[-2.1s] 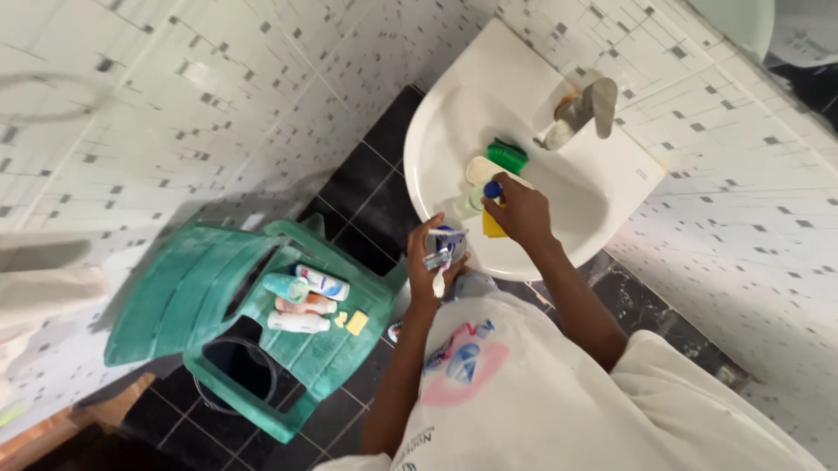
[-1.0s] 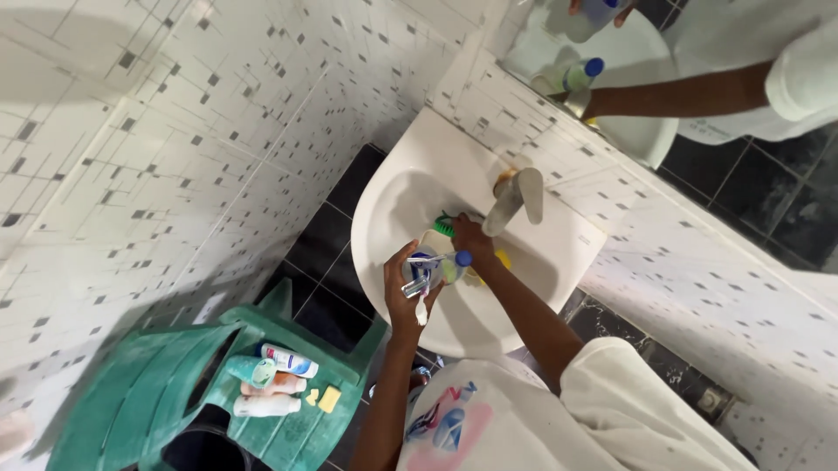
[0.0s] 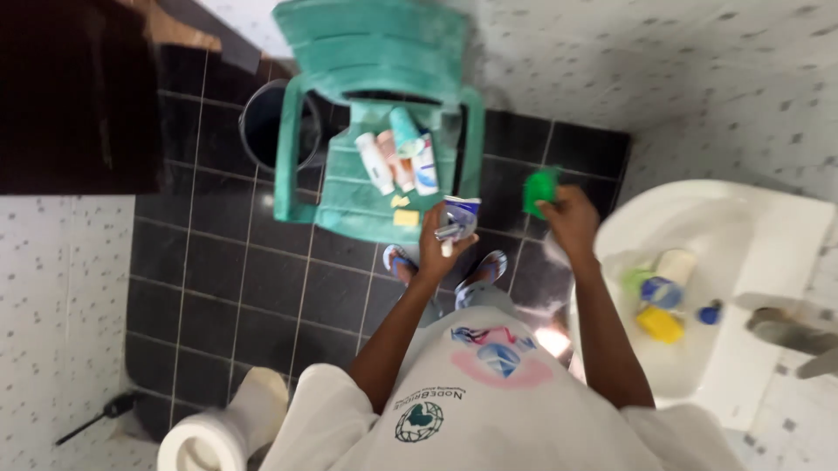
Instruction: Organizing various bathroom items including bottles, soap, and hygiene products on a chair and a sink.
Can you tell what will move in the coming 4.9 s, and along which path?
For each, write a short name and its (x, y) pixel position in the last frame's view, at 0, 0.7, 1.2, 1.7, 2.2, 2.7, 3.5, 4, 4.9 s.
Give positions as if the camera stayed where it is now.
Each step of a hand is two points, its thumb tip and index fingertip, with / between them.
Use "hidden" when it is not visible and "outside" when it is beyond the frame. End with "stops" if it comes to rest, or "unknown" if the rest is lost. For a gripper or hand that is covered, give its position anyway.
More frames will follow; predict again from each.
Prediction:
green scrub brush: (540, 192) (402, 207) (376, 199) (362, 183) stops
frosted glass cup: (452, 230) (325, 233) (325, 214) (341, 198) (351, 193) (350, 188) (340, 175) (359, 190) (405, 166)
toothpaste tube and toothbrushes: (457, 220) (329, 227) (329, 209) (346, 190) (364, 188) (368, 181) (360, 154) (392, 183) (444, 141)
left hand: (476, 243)/(449, 208) (343, 236)/(314, 216) (342, 218)/(318, 199) (355, 206)/(333, 183) (360, 199)/(347, 179) (362, 201)/(344, 170) (357, 186)/(334, 159) (370, 203)/(357, 175) (409, 184)/(403, 153)
right hand: (539, 204)/(554, 199) (408, 210)/(416, 207) (383, 199)/(384, 191) (370, 206)/(374, 192) (345, 201)/(362, 169) (349, 187)/(355, 173) (351, 152)/(351, 145) (384, 180)/(390, 178) (438, 140)/(441, 138)

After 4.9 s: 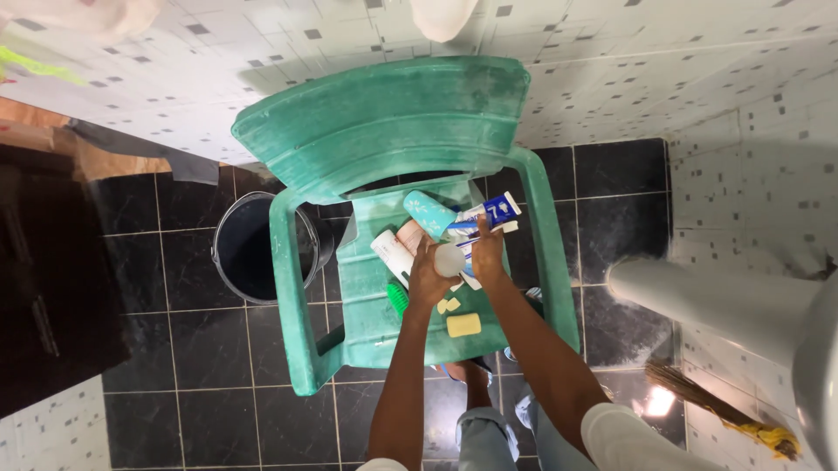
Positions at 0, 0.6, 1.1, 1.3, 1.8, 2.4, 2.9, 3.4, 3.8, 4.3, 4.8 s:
frosted glass cup: (448, 260) (442, 253) (435, 245) (436, 246) (434, 244) (423, 257) (390, 279) (476, 348) outside outside outside
toothpaste tube and toothbrushes: (486, 213) (472, 191) (473, 184) (475, 182) (431, 208) stops
left hand: (460, 282)/(441, 245) (453, 275)/(440, 238) (447, 264)/(431, 228) (445, 265)/(430, 227) (446, 262)/(431, 227) (440, 273)/(420, 243) (419, 283)/(385, 260) (510, 363)/(471, 314) outside/(651, 419) outside (736, 341)/(767, 320)
right hand: (481, 216)/(481, 211) (467, 191)/(470, 193) (471, 184)/(473, 187) (469, 186)/(470, 199) (434, 222)/(435, 199) (435, 231)/(449, 192) (461, 268)/(460, 257) (470, 341)/(481, 292) outside/(653, 407) outside outside

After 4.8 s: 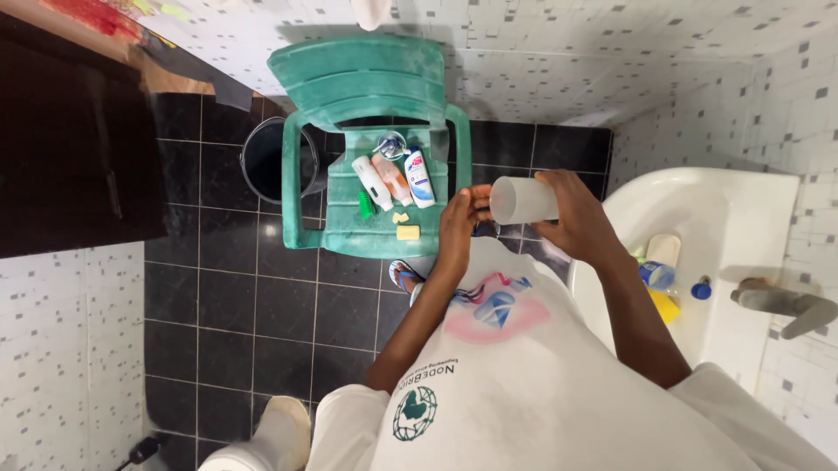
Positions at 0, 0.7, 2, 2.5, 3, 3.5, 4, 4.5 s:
frosted glass cup: (524, 200) (542, 181) outside outside outside stops
small white cap: hidden hidden (512, 58) (530, 24) (552, 16) outside outside hidden
left hand: (463, 188)/(489, 188) (495, 178)/(513, 179) (508, 42)/(524, 27) (523, 6)/outside outside outside (726, 10)/outside (455, 209)/(442, 199)
right hand: (536, 221)/(541, 175) (584, 192)/(548, 154) outside outside outside outside outside (467, 189)/(466, 177)

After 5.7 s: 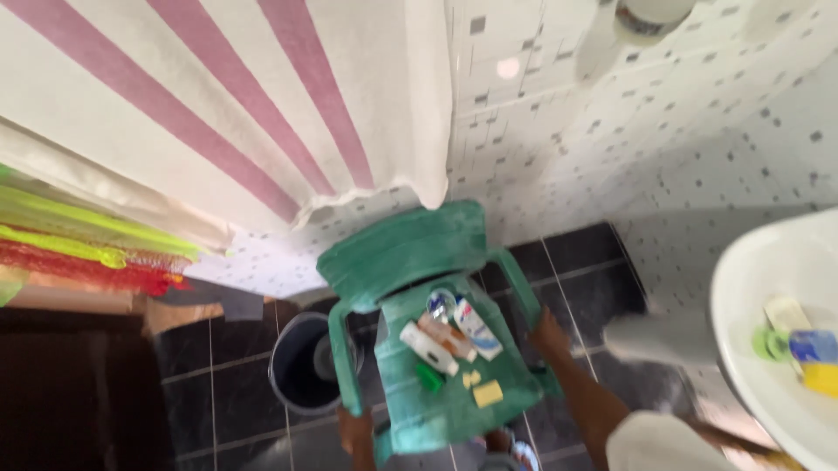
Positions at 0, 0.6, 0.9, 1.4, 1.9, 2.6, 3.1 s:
green scrub brush: (429, 377) (430, 396) (433, 433) outside outside (166, 457) (144, 400)
toothpaste tube and toothbrushes: (440, 305) (453, 336) (486, 388) (455, 470) outside (216, 404) (191, 357)
teal patterned tumbler: (441, 307) (451, 335) (454, 368) (417, 450) outside (187, 388) (168, 340)
green plastic chair: (429, 314) (438, 341) (435, 365) (398, 448) outside (168, 398) (151, 346)
left hand: (370, 407)/(347, 404) (370, 436)/(355, 443) outside outside outside outside (69, 450)/(60, 460)
right hand: (528, 333)/(547, 303) (543, 357)/(546, 345) (553, 381)/(556, 370) (525, 441)/(524, 426) outside/(487, 442) (284, 382)/(293, 376) (257, 345)/(266, 344)

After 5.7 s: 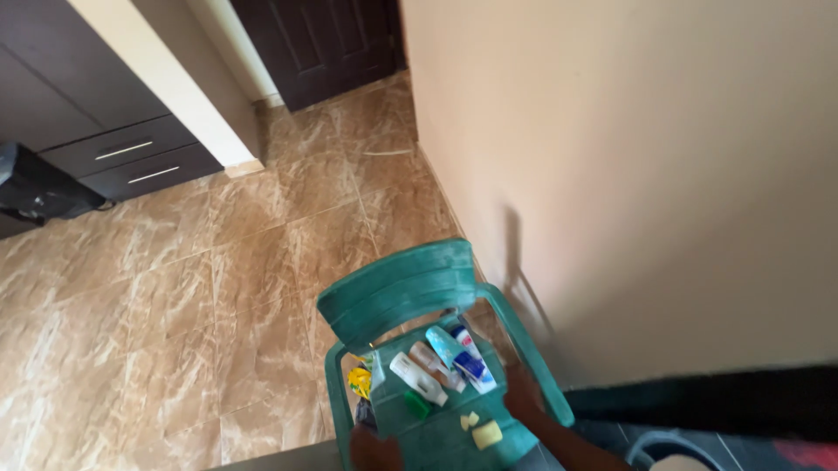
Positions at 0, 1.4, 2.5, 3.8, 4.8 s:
right hand: (511, 388)/(515, 364) outside unknown

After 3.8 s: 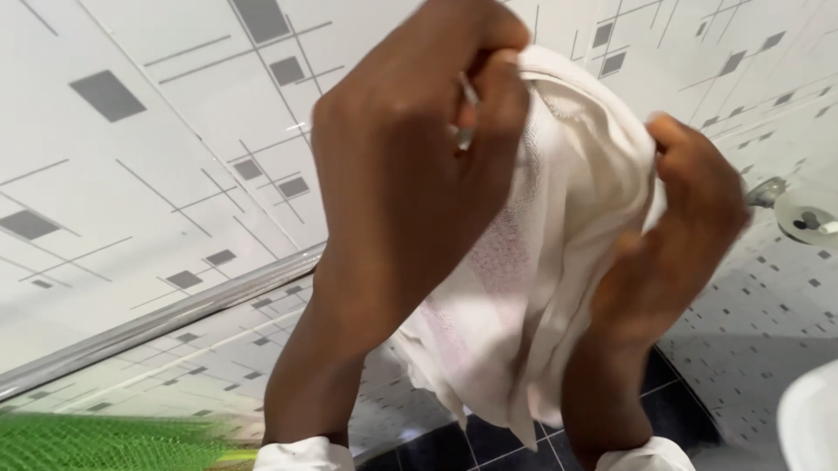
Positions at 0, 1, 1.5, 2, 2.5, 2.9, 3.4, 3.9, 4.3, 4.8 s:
white towel with pink stripes: (537, 249) (571, 333) (518, 456) outside outside outside outside outside (70, 398) (138, 353)
left hand: (489, 63)/(504, 63) (576, 302)/(605, 284) outside outside outside outside outside outside (32, 397)/(44, 383) (125, 355)/(113, 342)
right hand: (545, 249)/(582, 178) (607, 325)/(634, 322) outside outside outside outside outside outside/(52, 461) (44, 406)/(86, 369) (131, 360)/(152, 334)

